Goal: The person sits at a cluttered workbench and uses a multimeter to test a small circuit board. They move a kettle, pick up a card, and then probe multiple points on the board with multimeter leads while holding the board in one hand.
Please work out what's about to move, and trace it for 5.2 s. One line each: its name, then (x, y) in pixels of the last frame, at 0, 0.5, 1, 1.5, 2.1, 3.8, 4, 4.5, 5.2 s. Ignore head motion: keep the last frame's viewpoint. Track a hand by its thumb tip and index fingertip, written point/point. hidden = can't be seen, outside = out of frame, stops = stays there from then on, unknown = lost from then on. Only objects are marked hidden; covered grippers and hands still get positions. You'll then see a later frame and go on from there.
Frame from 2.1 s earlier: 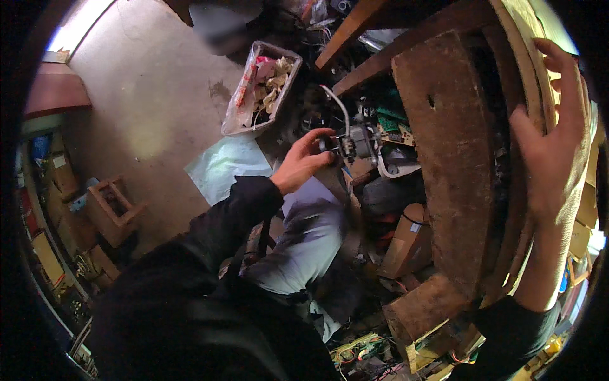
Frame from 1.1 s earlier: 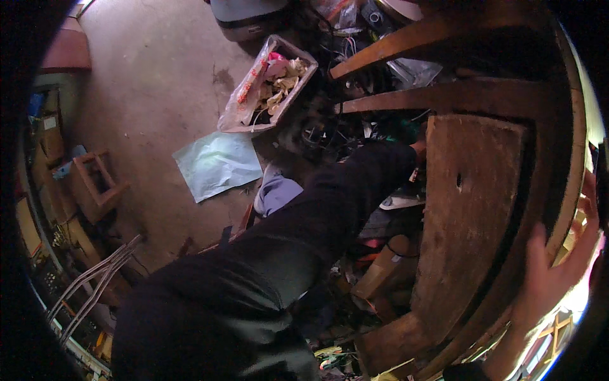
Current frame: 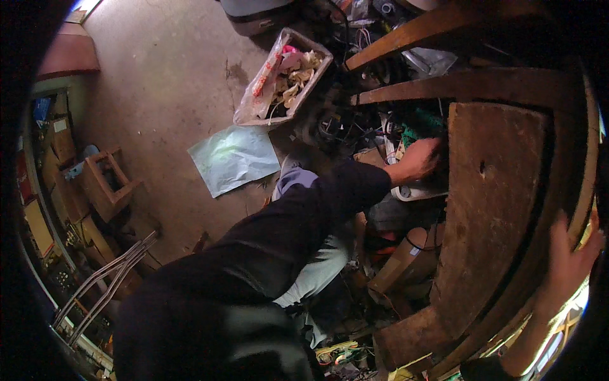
left hand: (440, 162)/(443, 148) (361, 178)/(363, 173) (320, 164)/(319, 156) (268, 199)/(270, 186) (251, 243)/(252, 231) unknown

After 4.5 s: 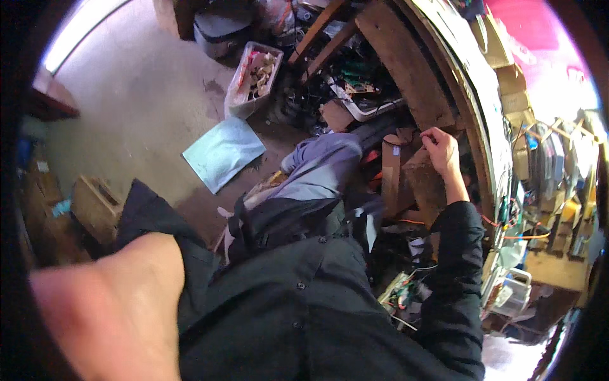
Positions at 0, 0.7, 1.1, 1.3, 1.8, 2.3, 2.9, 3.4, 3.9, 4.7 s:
right hand: (424, 136)/(423, 134) (422, 139)/(420, 136) (423, 141)/(421, 138) (419, 143)/(419, 141) (414, 139)/(414, 140) (407, 140)/(410, 134) (415, 179)/(428, 168) (408, 178)/(418, 172) (408, 180)/(419, 175) (426, 183)/(444, 168)

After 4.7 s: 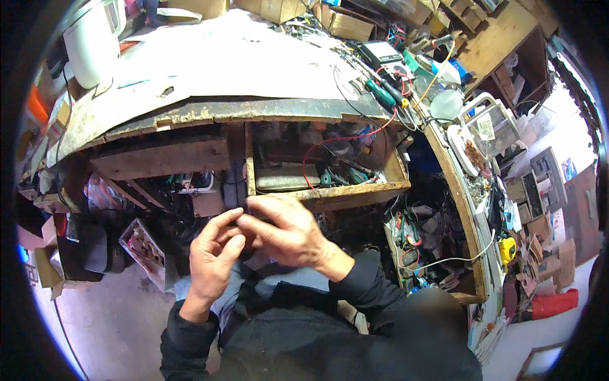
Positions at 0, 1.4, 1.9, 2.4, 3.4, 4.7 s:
wooden tool drawer: (322, 160) (317, 193) (322, 192) stops
left hand: (239, 238)/(241, 210) (292, 268)/(291, 255) (291, 268)/(291, 255) (287, 247)/(288, 235) (302, 238)/(301, 235) (300, 240)/(300, 235)
right hand: (259, 240)/(249, 216) (380, 179)/(387, 158) (362, 187)/(369, 159) (376, 174)/(374, 158) (390, 167)/(394, 171) (406, 173)/(407, 174)

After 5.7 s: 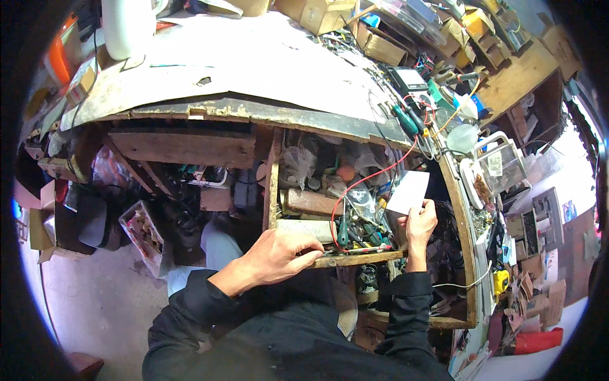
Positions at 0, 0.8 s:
left hand: (318, 255)/(318, 251) (328, 266)/(330, 258)

